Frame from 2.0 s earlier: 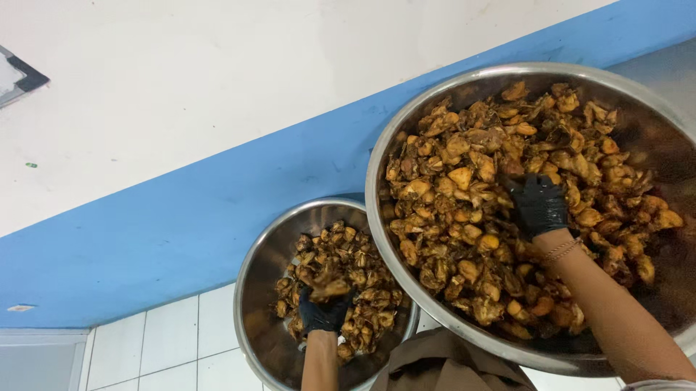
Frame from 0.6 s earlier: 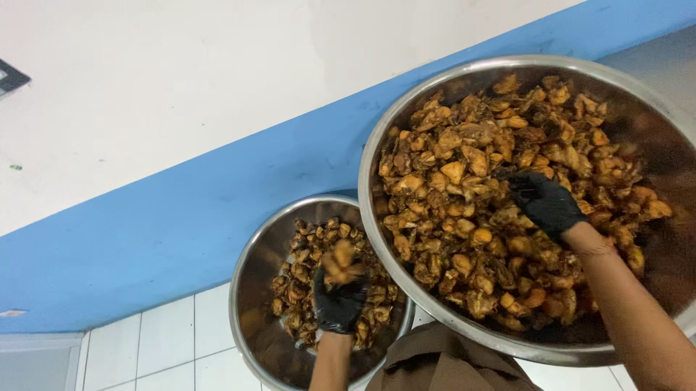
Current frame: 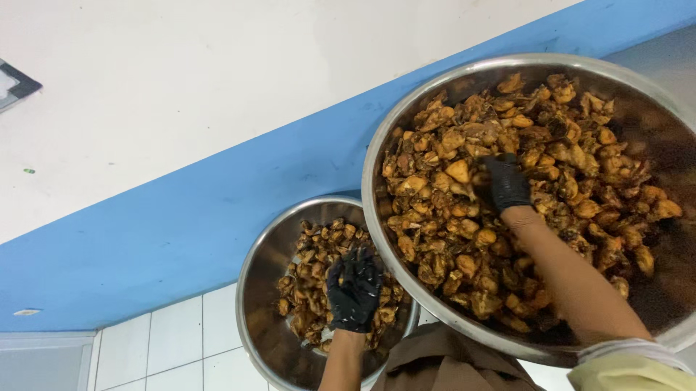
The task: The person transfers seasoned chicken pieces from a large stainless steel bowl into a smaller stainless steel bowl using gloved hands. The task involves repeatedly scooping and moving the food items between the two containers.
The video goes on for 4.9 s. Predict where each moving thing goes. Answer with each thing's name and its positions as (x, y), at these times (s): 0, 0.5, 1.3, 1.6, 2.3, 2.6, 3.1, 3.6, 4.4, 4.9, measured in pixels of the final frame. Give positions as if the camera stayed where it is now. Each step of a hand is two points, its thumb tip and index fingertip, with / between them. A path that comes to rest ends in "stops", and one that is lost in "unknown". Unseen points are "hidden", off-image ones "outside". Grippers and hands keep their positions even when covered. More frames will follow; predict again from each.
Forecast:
golden chicken piece: (458, 171) (456, 240) (434, 249) (439, 271) hidden hidden hidden hidden hidden hidden
browned chicken piece: hidden hidden (484, 179) (440, 241) hidden hidden hidden hidden hidden hidden
orange-brown chicken piece: hidden hidden hidden hidden (438, 253) (389, 259) hidden hidden hidden hidden
rounded chicken piece: hidden hidden hidden hidden hidden hidden (458, 176) (372, 262) hidden hidden
small golden chicken piece: hidden hidden hidden hidden hidden hidden hidden hidden (414, 214) (390, 255)
left hand: (337, 263)/(352, 248) (412, 230)/(438, 226) (424, 237)/(444, 232) (414, 223)/(448, 226) (326, 271)/(348, 262) (374, 266)/(384, 259) (374, 258)/(374, 247) (349, 251)/(366, 242) (378, 237)/(395, 231) (379, 238)/(393, 235)
right hand: (494, 177)/(486, 159) (476, 207)/(467, 194) (493, 180)/(484, 169) (472, 218)/(465, 205) (451, 256)/(438, 235) (411, 260)/(392, 238) (451, 189)/(448, 168) (440, 195)/(428, 177) (414, 228)/(416, 210) (477, 202)/(481, 170)

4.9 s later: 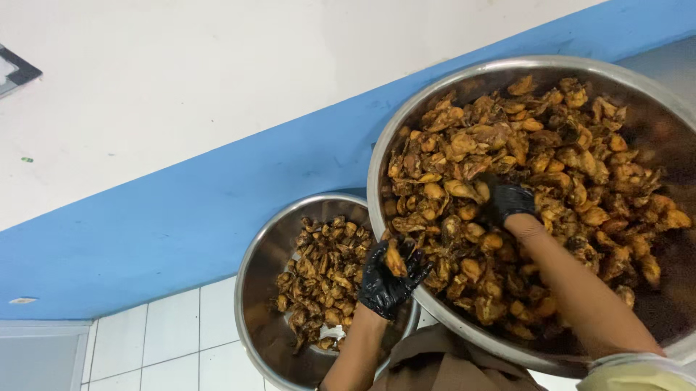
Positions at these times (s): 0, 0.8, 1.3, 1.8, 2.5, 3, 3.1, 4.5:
pale oblong chicken piece: hidden hidden hidden hidden (479, 198) (501, 223) (501, 223) hidden
left hand: (385, 241)/(399, 237) (319, 270)/(330, 259) (394, 241)/(405, 228) (384, 245)/(395, 233) (331, 262)/(352, 250) (414, 246)/(432, 245) (432, 247)/(444, 244) (363, 250)/(366, 241)
right hand: (484, 207)/(489, 175) (441, 225)/(443, 220) (431, 238)/(447, 236) (390, 281)/(388, 250) (492, 209)/(490, 188) (530, 223)/(519, 210) (525, 224)/(530, 222) (521, 204)/(512, 184)

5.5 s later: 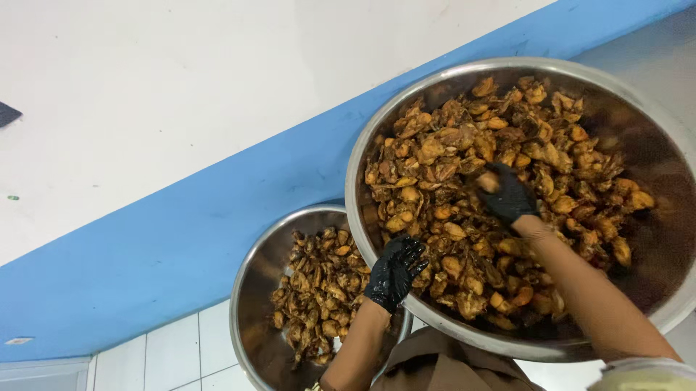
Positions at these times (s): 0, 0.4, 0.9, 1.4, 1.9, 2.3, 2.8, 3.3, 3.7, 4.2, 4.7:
browned chicken piece: (488, 181) (455, 210) (402, 254) (310, 285) hidden hidden hidden hidden hidden hidden hidden
orange chicken piece: hidden hidden hidden hidden (432, 216) (403, 251) (405, 252) hidden hidden hidden hidden
golden chicken piece: hidden hidden hidden hidden hidden hidden (432, 231) (328, 271) hidden hidden hidden
left hand: (398, 242)/(407, 236) (396, 244)/(405, 238) (383, 242)/(411, 236) (294, 289)/(312, 283) (362, 245)/(378, 237) (384, 239)/(404, 236) (391, 234)/(405, 233) (310, 265)/(325, 252) (312, 272)/(327, 259) (347, 256)/(361, 247) (353, 248)/(367, 241)
right hand: (469, 188)/(487, 163) (459, 186)/(471, 162) (419, 238)/(404, 213) (472, 193)/(468, 176) (438, 202)/(433, 199) (452, 229)/(442, 220) (447, 223)/(439, 211) (445, 251)/(435, 238) (436, 209)/(438, 192) (418, 257)/(412, 250) (409, 243)/(396, 230)

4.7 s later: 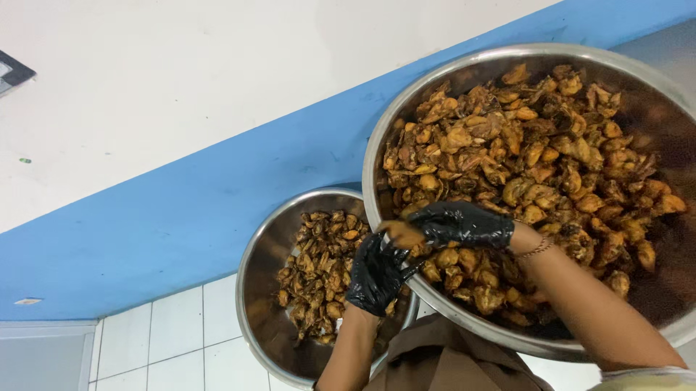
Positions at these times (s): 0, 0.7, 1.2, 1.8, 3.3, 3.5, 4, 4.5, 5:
seasoned chicken wing: (402, 234) (351, 255) (328, 264) hidden hidden hidden hidden hidden hidden
small chicken drumstick: hidden (416, 239) (346, 272) hidden hidden hidden hidden hidden hidden
orange-brown chicken piece: hidden hidden hidden hidden (408, 246) (346, 252) hidden hidden hidden
left hand: (371, 233)/(385, 228) (336, 250)/(360, 235) (318, 256)/(331, 242) (337, 244)/(355, 233) (385, 228)/(414, 225) (322, 246)/(353, 234) (329, 255)/(349, 244) (366, 242)/(388, 238) (425, 229)/(442, 226)
right hand: (430, 232)/(415, 218) (405, 229)/(393, 213) (456, 247)/(452, 242) (466, 258)/(460, 249) (462, 247)/(452, 227) (482, 270)/(464, 262) (479, 257)/(480, 263) (486, 289)/(501, 287) (485, 235)/(489, 208)

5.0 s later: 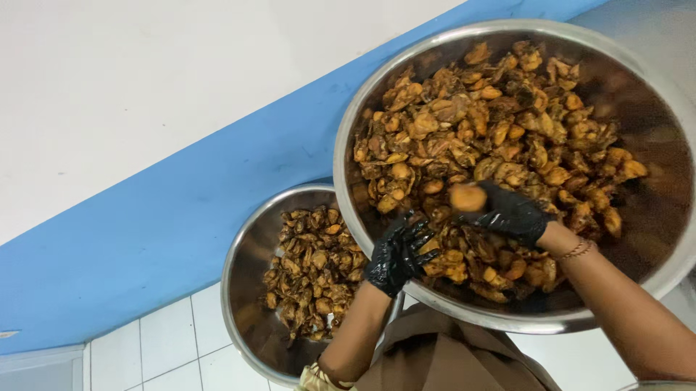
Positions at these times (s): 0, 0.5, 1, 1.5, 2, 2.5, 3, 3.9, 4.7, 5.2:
seasoned chicken piece: (468, 198) (406, 229) (428, 246) (330, 290) hidden hidden hidden hidden hidden hidden
long browned chicken piece: hidden hidden hidden hidden (464, 184) (480, 186) (466, 181) (332, 253) hidden hidden
squarish golden chicken piece: hidden hidden hidden hidden hidden hidden (440, 213) (325, 276) hidden hidden
small orange chicken piece: hidden hidden hidden hidden hidden hidden hidden hidden (479, 192) (470, 208)
left hand: (400, 220)/(417, 215) (399, 209)/(416, 208) (426, 218)/(443, 216) (309, 282)/(317, 271) (427, 216)/(423, 201) (450, 250)/(440, 217) (423, 202)/(435, 196) (299, 270)/(311, 253) (428, 247)/(419, 244) (423, 208)/(431, 216)
right hand: (458, 220)/(461, 192) (472, 197)/(455, 188) (473, 208)/(457, 186) (457, 233)/(455, 229) (467, 197)/(466, 174) (498, 168)/(476, 162) (474, 192)/(475, 152) (474, 221)/(473, 216) (478, 172)/(471, 178) (466, 193)/(466, 177)

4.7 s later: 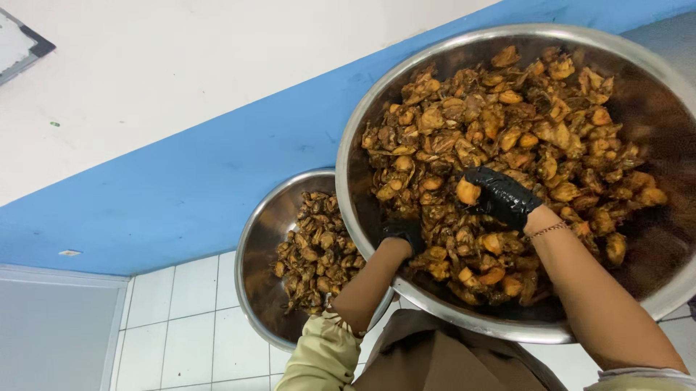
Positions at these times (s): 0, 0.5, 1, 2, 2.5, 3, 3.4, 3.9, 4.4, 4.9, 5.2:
small orange chicken piece: (469, 192) (459, 208) hidden hidden hidden hidden hidden hidden hidden hidden hidden
seasoned chicken piece: hidden (430, 214) (367, 234) hidden hidden hidden hidden hidden hidden hidden hidden
golden chicken piece: hidden hidden hidden (439, 214) (453, 190) (450, 208) (391, 218) hidden hidden hidden hidden
orange-brown chicken piece: hidden hidden hidden hidden (418, 215) (431, 229) (388, 243) hidden hidden hidden hidden
left hand: (418, 242)/(411, 238) (416, 202)/(426, 212) (346, 228)/(370, 221) (399, 253)/(393, 247) (408, 200)/(418, 208) (416, 205)/(431, 203) (376, 220)/(389, 221) (298, 239)/(285, 235) (415, 257)/(419, 249) (433, 240)/(435, 233) (408, 199)/(438, 199)
right hand: (470, 172)/(464, 178) (455, 191)/(463, 177) (426, 231)/(412, 205) (451, 210)/(433, 196) (469, 180)/(459, 171) (450, 197)/(448, 183) (435, 222)/(425, 205) (436, 271)/(438, 264) (480, 258)/(485, 248) (464, 185)/(452, 189) (465, 196)/(449, 176)

